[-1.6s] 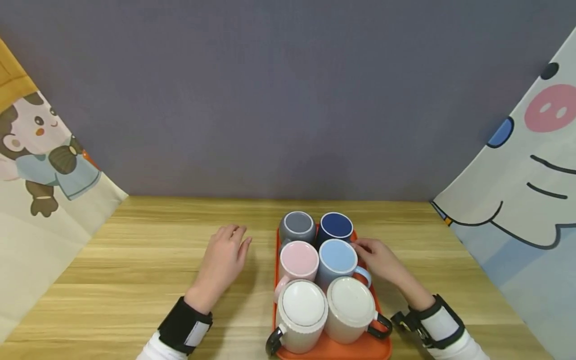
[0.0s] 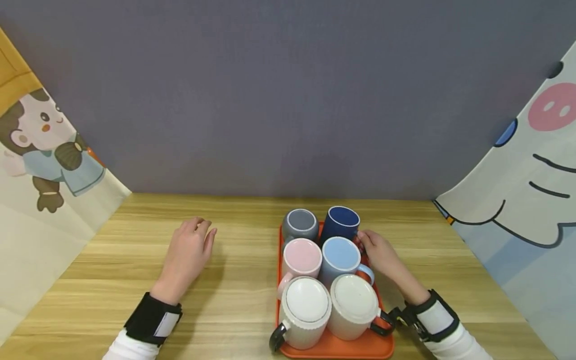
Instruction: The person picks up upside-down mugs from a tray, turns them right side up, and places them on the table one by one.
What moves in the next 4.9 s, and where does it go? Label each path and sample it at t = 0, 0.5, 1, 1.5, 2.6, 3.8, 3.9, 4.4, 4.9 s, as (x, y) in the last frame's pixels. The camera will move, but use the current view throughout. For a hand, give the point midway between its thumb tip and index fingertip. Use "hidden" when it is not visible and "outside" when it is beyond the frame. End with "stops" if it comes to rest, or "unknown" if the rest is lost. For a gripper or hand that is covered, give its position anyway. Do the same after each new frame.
dark blue mug: (341, 223) (346, 215) (349, 207) (350, 198) (349, 182) (340, 162) (341, 162) (330, 167) (323, 169)
left hand: (213, 229) (216, 222) (220, 217) (238, 210) (295, 200) (324, 199) (326, 199) (329, 206) (319, 196)
right hand: (363, 240) (369, 229) (375, 219) (376, 212) (379, 197) (372, 185) (373, 185) (360, 189) (345, 194)

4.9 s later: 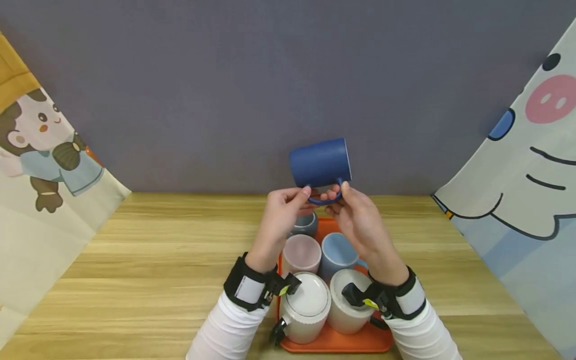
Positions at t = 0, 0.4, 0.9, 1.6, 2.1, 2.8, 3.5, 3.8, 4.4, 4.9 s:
dark blue mug: (320, 164) (318, 162) (318, 162) (315, 161) (303, 163) (271, 168) (244, 177) (235, 182) (224, 189) (217, 193)
left hand: (316, 191) (311, 188) (309, 186) (307, 185) (298, 184) (268, 186) (243, 193) (234, 194) (220, 198) (214, 201)
right hand: (342, 188) (338, 190) (336, 190) (330, 190) (334, 189) (368, 180) (382, 191) (383, 196) (390, 208) (397, 212)

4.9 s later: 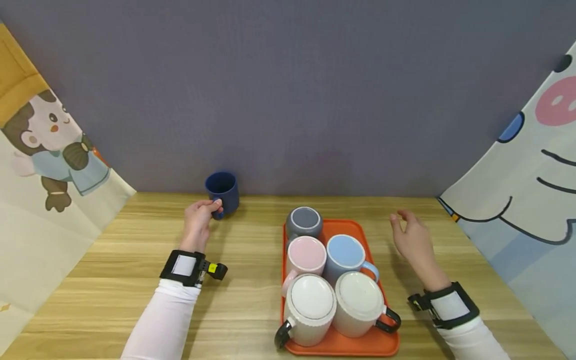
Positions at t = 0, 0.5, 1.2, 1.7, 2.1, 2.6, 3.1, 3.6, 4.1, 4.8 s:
left hand: (219, 202) (216, 205) (212, 206) (212, 206) (207, 199) (259, 208) (280, 224) (292, 240) (297, 242) (297, 241)
right hand: (403, 214) (409, 222) (414, 223) (415, 225) (412, 221) (395, 210) (381, 206) (370, 204) (361, 206) (361, 207)

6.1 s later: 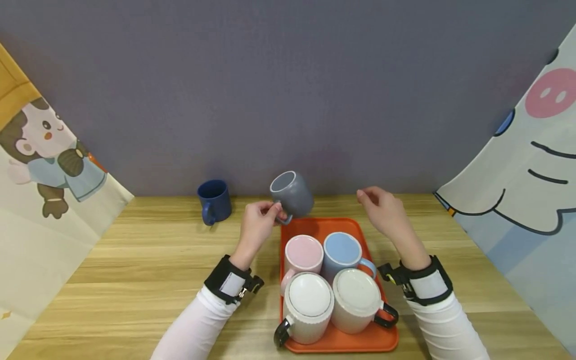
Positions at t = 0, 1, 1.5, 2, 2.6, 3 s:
gray mug with white interior: (292, 195) (294, 165) (297, 155) (306, 152) (323, 153) hidden
left hand: (284, 208) (284, 180) (287, 173) (296, 172) (313, 175) unknown
right hand: (363, 194) (353, 185) (347, 184) (338, 186) (328, 188) unknown

